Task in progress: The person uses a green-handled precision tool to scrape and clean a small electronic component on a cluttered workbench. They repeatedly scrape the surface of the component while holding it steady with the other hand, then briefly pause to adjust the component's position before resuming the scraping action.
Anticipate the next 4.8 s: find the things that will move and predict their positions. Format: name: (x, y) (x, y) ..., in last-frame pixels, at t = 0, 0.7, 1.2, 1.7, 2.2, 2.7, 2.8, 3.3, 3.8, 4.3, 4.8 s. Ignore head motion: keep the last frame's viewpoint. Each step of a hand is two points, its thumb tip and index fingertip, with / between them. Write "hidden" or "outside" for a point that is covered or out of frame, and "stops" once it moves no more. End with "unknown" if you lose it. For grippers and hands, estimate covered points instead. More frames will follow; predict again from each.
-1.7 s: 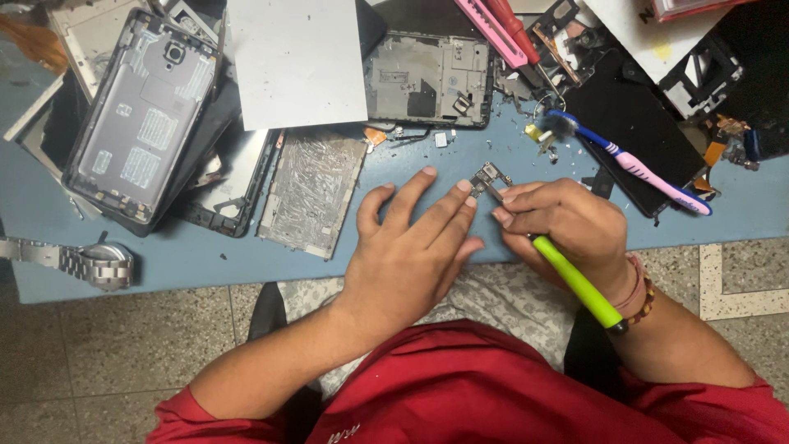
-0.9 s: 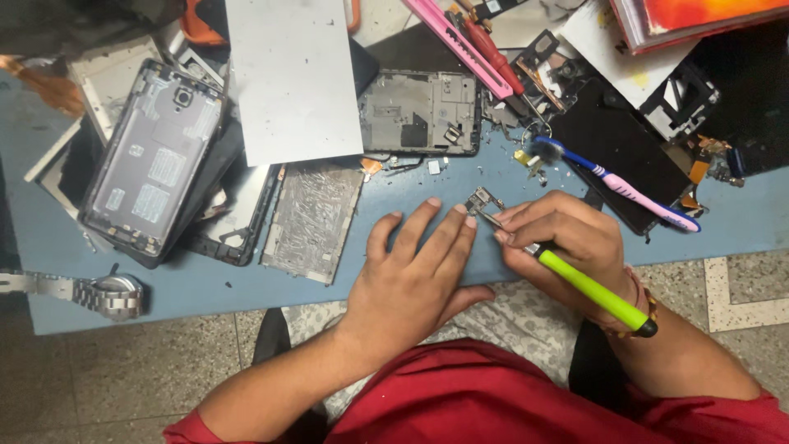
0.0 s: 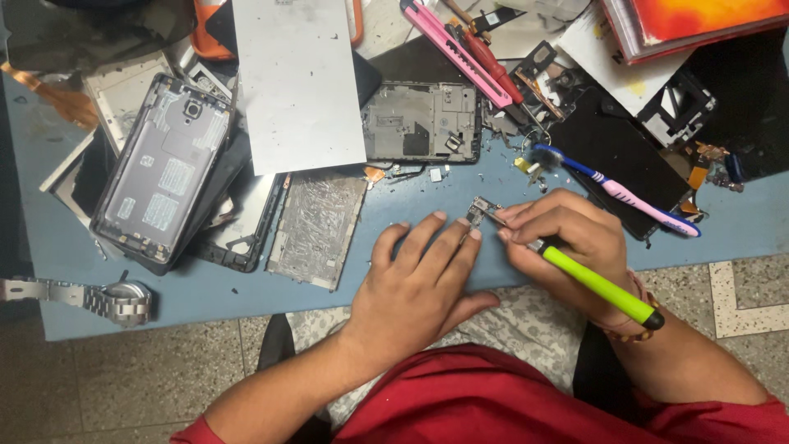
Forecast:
green-handled precision knife: (573, 268) (583, 257) (586, 260) (581, 266) (580, 276) (579, 282) (581, 281) (583, 281) (586, 278) (587, 271) (571, 263)
small circuit board with flex cable: (481, 212) (481, 225) (477, 225) (478, 224) (479, 227) (478, 230) (479, 229) (480, 231) (475, 222) stops
right hand: (505, 242)/(516, 236) (506, 240)/(521, 238) (517, 243)/(532, 241) (512, 246)/(527, 246) (514, 256)/(530, 255) (509, 259)/(525, 258) (511, 261)/(527, 260) (514, 260)/(530, 259) (512, 257)/(527, 256) (514, 248)/(531, 246) (504, 248)/(517, 241)

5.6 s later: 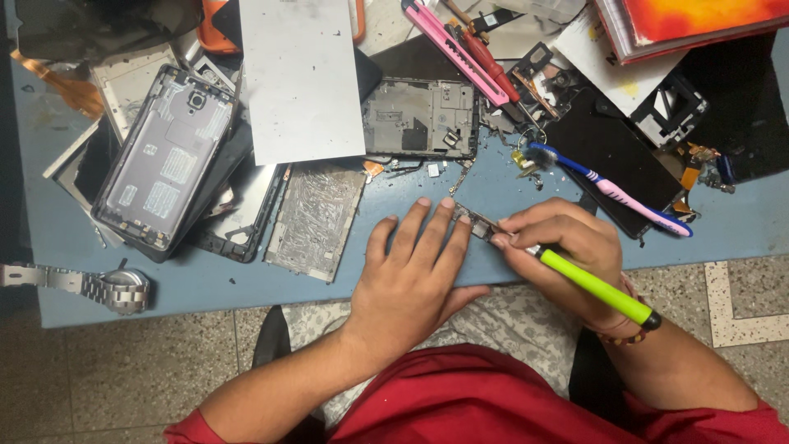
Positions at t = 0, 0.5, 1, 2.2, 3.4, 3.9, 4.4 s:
green-handled precision knife: (565, 268) (568, 270) (587, 253) (592, 262) (581, 284) stops
left hand: (484, 292)/(461, 222) (484, 293)/(465, 222) (484, 287)/(462, 220) (486, 287)/(472, 223) (490, 287)/(480, 221) stops
right hand: (500, 246)/(515, 239) (504, 246)/(519, 242) (513, 233)/(534, 232) (520, 245)/(539, 245) (510, 257)/(530, 255) stops

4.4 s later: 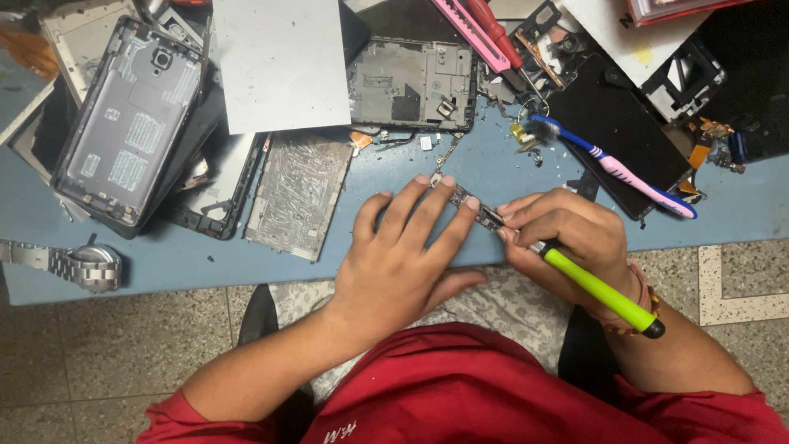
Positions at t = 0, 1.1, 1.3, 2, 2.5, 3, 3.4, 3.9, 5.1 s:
green-handled precision knife: (572, 270) (568, 272) (569, 271) (583, 239) (558, 227) stops
right hand: (500, 239)/(518, 240) (498, 239)/(518, 241) (498, 238)/(516, 240) (504, 216)/(527, 213) (485, 211)/(502, 206) (480, 211)/(494, 208) stops

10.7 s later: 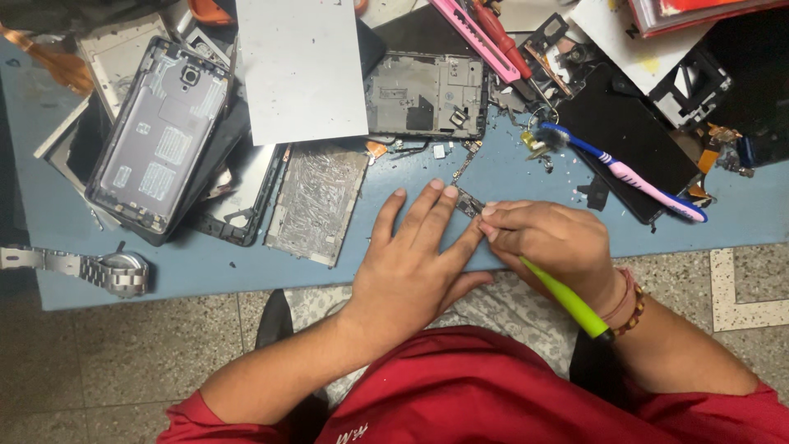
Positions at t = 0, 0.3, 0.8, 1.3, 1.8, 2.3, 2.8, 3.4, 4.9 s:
green-handled precision knife: (546, 279) (539, 282) (539, 275) (541, 271) (556, 261) (551, 260) (550, 267) (541, 280) (564, 240)
right hand: (485, 238)/(497, 236) (484, 235)/(495, 238) (485, 228)/(499, 231) (486, 229)/(502, 232) (489, 230)/(508, 229) (486, 230)/(500, 230) (485, 236)/(496, 233) (481, 238)/(494, 239) (502, 227)/(509, 223)

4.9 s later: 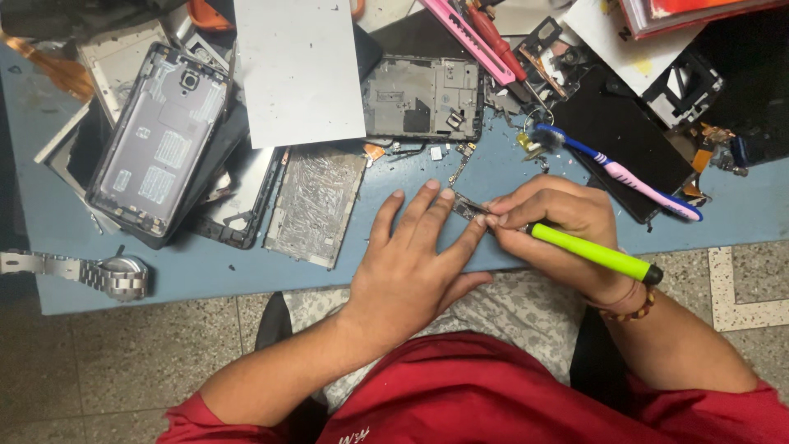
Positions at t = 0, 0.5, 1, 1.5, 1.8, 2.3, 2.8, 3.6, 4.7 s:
green-handled precision knife: (560, 239) (556, 255) (558, 259) (557, 248) (554, 250) (551, 257) (545, 266) (563, 262) (555, 266)
right hand: (498, 228)/(506, 223) (497, 240)/(504, 233) (496, 235)/(507, 229) (496, 235)/(503, 227) (494, 236)/(500, 230) (490, 238)/(498, 232) (489, 235)/(501, 233) (496, 231)/(512, 228) (493, 244)/(507, 239)

